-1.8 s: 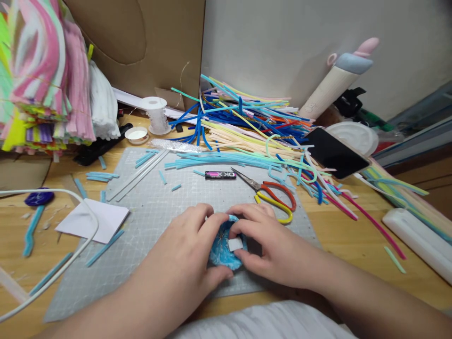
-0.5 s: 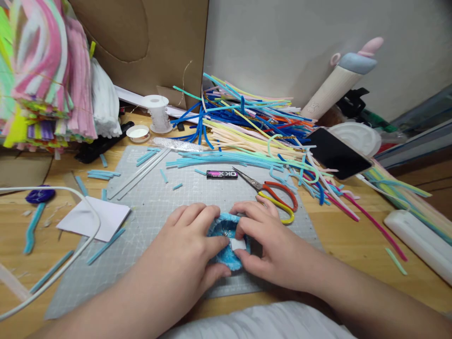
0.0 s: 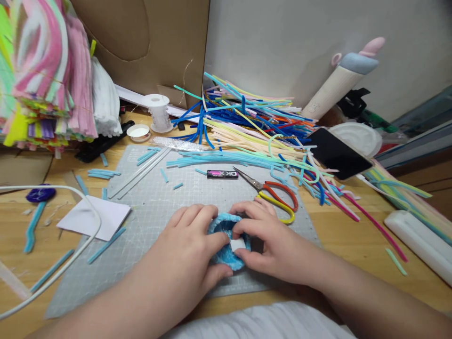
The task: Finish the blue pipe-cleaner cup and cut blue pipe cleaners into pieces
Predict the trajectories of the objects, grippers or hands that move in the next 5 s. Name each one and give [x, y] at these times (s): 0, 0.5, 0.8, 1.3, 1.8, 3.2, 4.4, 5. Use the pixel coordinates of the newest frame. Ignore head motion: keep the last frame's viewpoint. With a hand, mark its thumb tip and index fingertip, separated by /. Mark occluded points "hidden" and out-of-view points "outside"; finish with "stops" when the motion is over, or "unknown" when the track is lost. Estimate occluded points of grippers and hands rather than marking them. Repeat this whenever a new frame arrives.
left hand: [228, 264]/[229, 247] [231, 270]/[225, 240] [228, 268]/[234, 248] [234, 264]/[230, 252] [226, 242]/[232, 245] [229, 241]/[235, 245] [251, 279]/[238, 245] [245, 274]/[245, 240]
right hand: [242, 249]/[237, 244] [243, 247]/[238, 245] [243, 247]/[238, 243] [242, 244]/[235, 241] [238, 248]/[238, 243] [247, 245]/[239, 240] [249, 228]/[240, 221] [237, 243]/[230, 220]

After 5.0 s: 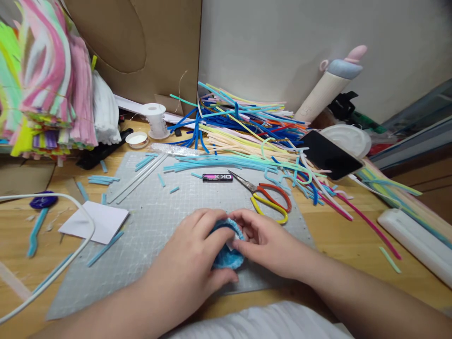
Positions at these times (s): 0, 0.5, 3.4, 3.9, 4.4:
blue pipe-cleaner cup: [227, 245] [227, 252] [223, 234] stops
small white battery box: [230, 245] [235, 241] [233, 231] stops
left hand: [237, 273]/[237, 241] [222, 228]/[222, 219] outside unknown
right hand: [231, 244]/[224, 222] [233, 240]/[229, 217] [254, 206]/[248, 198] [250, 206]/[243, 200] [255, 222]/[242, 216]

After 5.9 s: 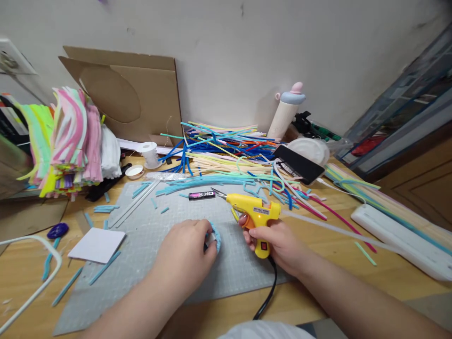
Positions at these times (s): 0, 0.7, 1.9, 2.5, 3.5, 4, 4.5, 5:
blue pipe-cleaner cup: [214, 239] [214, 236] [204, 239] stops
small white battery box: hidden [212, 238] [201, 244] stops
yellow hot glue gun: [256, 215] [243, 215] [244, 228] [243, 234] [248, 240] [248, 238] [247, 238] [250, 240]
left hand: [211, 239]/[210, 241] [211, 240]/[210, 242] [198, 250]/[195, 248] stops
right hand: [248, 234]/[242, 221] [242, 241]/[231, 234] [239, 241]/[243, 262] [239, 251]/[252, 270] [238, 251]/[241, 270] [236, 247]/[237, 264] [235, 247]/[241, 267] [239, 249]/[246, 266]

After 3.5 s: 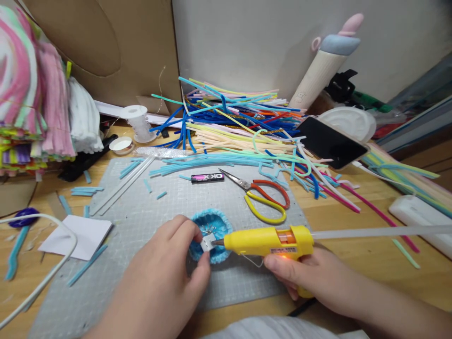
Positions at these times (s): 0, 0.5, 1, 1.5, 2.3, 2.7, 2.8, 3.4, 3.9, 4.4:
blue pipe-cleaner cup: [210, 235] [210, 235] [210, 235] [210, 235] [210, 235] [210, 235] [210, 235] [205, 248] [226, 272] [224, 262]
small white battery box: [208, 242] [209, 244] [209, 243] [209, 243] [212, 241] [208, 244] [207, 245] [200, 256] [241, 311] [241, 276]
yellow hot glue gun: [277, 244] [274, 239] [273, 241] [274, 241] [281, 201] [281, 229] [281, 222] stops
left hand: [204, 252]/[200, 248] [206, 253]/[202, 250] [205, 251]/[201, 248] [206, 252]/[202, 248] [206, 246]/[208, 240] [206, 249]/[206, 245] [205, 249]/[204, 245] [195, 261]/[195, 258] [221, 311]/[233, 312] [220, 277]/[235, 277]
right hand: [262, 258]/[260, 274] [257, 252]/[253, 266] [257, 252]/[262, 275] [262, 254]/[266, 271] [289, 217]/[272, 215] [290, 248]/[306, 271] [283, 256]/[283, 261] [236, 242]/[215, 249] [263, 247]/[223, 245] [262, 246]/[232, 225]

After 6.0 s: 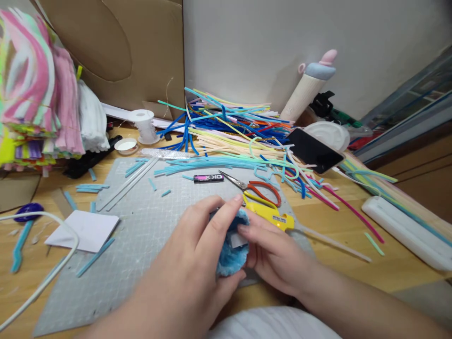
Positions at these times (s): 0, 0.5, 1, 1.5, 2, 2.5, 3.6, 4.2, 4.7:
blue pipe-cleaner cup: [232, 245] [232, 242] [231, 239] [229, 236] [231, 236] [228, 226] [219, 220] [227, 229] [225, 227]
small white battery box: [238, 239] [238, 240] [237, 237] [235, 232] [237, 233] [239, 223] [230, 229] [234, 234] [232, 232]
left hand: [231, 260]/[241, 199] [235, 254]/[237, 197] [233, 253]/[235, 195] [232, 250]/[228, 191] [235, 251]/[230, 191] [245, 249]/[216, 186] [237, 244]/[210, 185] [236, 246]/[233, 198] [237, 243]/[231, 196]
right hand: [237, 226]/[228, 217] [235, 230]/[229, 220] [235, 228]/[230, 224] [233, 229]/[227, 240] [233, 230]/[227, 235] [249, 206]/[224, 211] [248, 216]/[242, 219] [235, 241]/[237, 236] [232, 239]/[235, 236]

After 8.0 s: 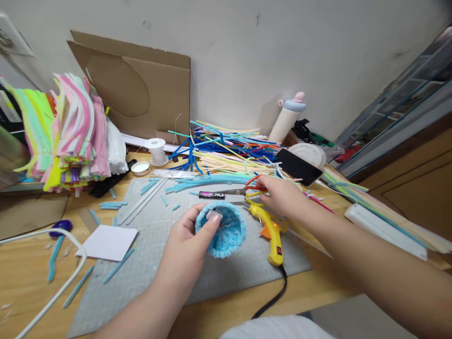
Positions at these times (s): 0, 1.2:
red and yellow scissors: [250, 191] [266, 240]
left hand: [221, 213]/[220, 208] [218, 213]/[210, 209]
right hand: [264, 194]/[259, 190] [265, 252]/[271, 245]

